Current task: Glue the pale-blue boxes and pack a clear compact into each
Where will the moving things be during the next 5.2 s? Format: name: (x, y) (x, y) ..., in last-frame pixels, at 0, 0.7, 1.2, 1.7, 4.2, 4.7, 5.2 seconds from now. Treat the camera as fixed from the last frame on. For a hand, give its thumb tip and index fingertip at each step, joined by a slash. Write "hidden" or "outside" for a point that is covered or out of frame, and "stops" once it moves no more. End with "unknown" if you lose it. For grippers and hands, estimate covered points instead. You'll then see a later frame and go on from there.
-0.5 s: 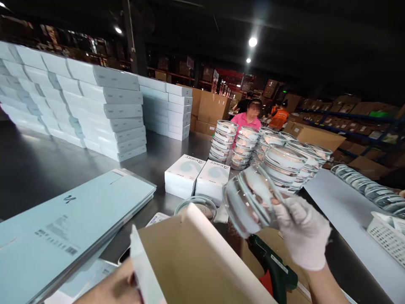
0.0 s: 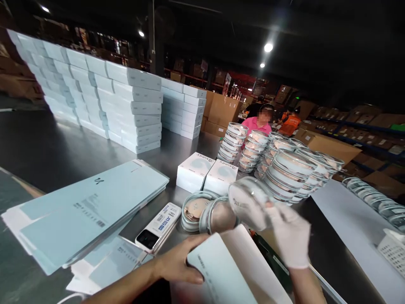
pale-blue box: (228, 270) (214, 253) (214, 252) (204, 254) (207, 256) (208, 259) (221, 240)
clear round compact: (251, 203) (206, 245) hidden hidden hidden hidden hidden
left hand: (206, 283)/(223, 244) (181, 288)/(192, 220) (186, 238)/(194, 232) (186, 261)/(194, 235) (182, 282)/(202, 244) (188, 268)/(200, 263) (183, 216)/(184, 200)
right hand: (260, 207)/(253, 206) (257, 278)/(259, 243) (251, 264)/(263, 240) outside (279, 279)/(279, 269) (228, 290)/(221, 268) (232, 231)/(234, 221)

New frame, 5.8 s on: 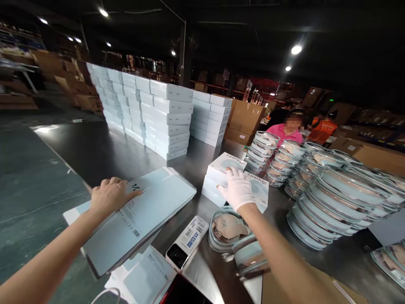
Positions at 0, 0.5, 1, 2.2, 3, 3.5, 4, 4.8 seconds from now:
pale-blue box: (136, 211) (188, 273) (233, 274) outside outside outside outside outside
right hand: (220, 185)/(227, 169) (235, 276)/(234, 255) outside/(367, 282) outside unknown

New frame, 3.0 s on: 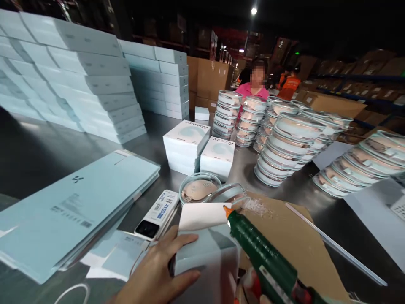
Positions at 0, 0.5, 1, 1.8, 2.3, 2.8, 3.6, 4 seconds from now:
green hot glue gun: hidden hidden (298, 256) (278, 243) stops
pale-blue box: (206, 253) (206, 252) (202, 262) (205, 274) (203, 252) (165, 229) (211, 234) (210, 224)
clear round compact: (227, 196) (227, 196) (227, 196) (227, 196) (227, 196) (246, 198) (227, 217) (212, 216)
left hand: (187, 267)/(195, 238) (192, 275)/(202, 242) (176, 283)/(188, 246) (184, 272)/(179, 243) (146, 231)/(147, 218) (144, 233)/(158, 225) (199, 246)/(197, 200) (184, 232)/(198, 218)

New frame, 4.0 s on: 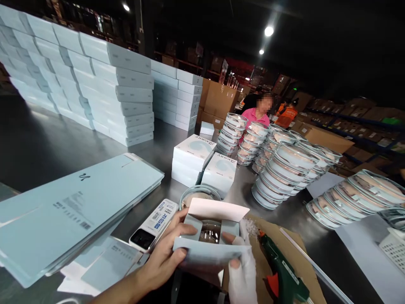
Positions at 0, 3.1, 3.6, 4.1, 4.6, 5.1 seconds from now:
pale-blue box: (212, 241) (213, 244) (213, 245) (252, 200) (224, 161) (225, 161)
pale-blue box: (76, 209) (76, 209) (76, 209) (76, 209) (81, 206) (166, 240)
left hand: (185, 247)/(197, 234) (197, 255)/(202, 222) (199, 258)/(212, 247) (169, 203)/(174, 186) (94, 163)/(67, 167) (154, 215)/(146, 210)
right hand: (229, 256)/(228, 229) (232, 265)/(249, 226) (226, 273)/(229, 242) (249, 217)/(258, 204) (224, 180)/(229, 166) (210, 250)/(212, 228)

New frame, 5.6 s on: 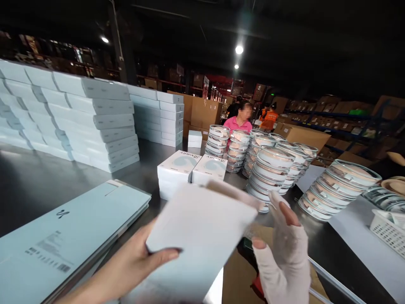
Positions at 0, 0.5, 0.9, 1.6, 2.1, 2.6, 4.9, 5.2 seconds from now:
green hot glue gun: (260, 266) (260, 266) (260, 266) (265, 268) (271, 277) (277, 283) (265, 268) (265, 268)
pale-blue box: (193, 241) (211, 241) (186, 266) (201, 293) (200, 296) (196, 301) (163, 286) (180, 232)
clear round compact: (188, 217) (188, 217) (188, 217) (188, 217) (188, 217) (188, 217) (188, 217) (212, 216)
left hand: (180, 255)/(187, 224) (181, 224)/(185, 205) (168, 256)/(176, 224) outside/(190, 277) outside/(198, 281) outside/(185, 279) (124, 288)/(142, 255) (177, 228)/(179, 230)
right hand: (246, 240)/(264, 206) (234, 233)/(258, 212) (272, 255)/(271, 251) outside/(245, 297) unknown

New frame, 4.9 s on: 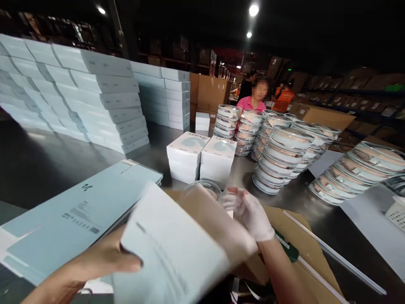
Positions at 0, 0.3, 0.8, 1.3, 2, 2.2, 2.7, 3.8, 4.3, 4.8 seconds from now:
green hot glue gun: (286, 248) (286, 248) (286, 248) (286, 248) (286, 248) (286, 248) (283, 237) hidden (292, 212) (264, 213)
pale-blue box: (180, 249) (193, 207) (218, 229) (215, 230) (211, 226) (209, 230) (200, 222) (221, 216) (216, 225) (216, 226)
clear round compact: (206, 189) (230, 190) (290, 192) (210, 223) hidden hidden hidden hidden hidden hidden
left hand: (147, 248)/(160, 223) (190, 203)/(192, 205) (196, 246)/(203, 212) (188, 259)/(191, 205) (193, 240)/(199, 215) (192, 239)/(196, 218) (195, 237)/(194, 218) (218, 234)/(220, 207) (202, 230)/(206, 204) (195, 245)/(205, 219)
right hand: (242, 186)/(225, 191) (218, 181)/(218, 183) (324, 163)/(314, 157) (256, 250)/(250, 214) (305, 254)/(300, 246) (311, 268)/(315, 273) (273, 254)/(280, 266) unknown

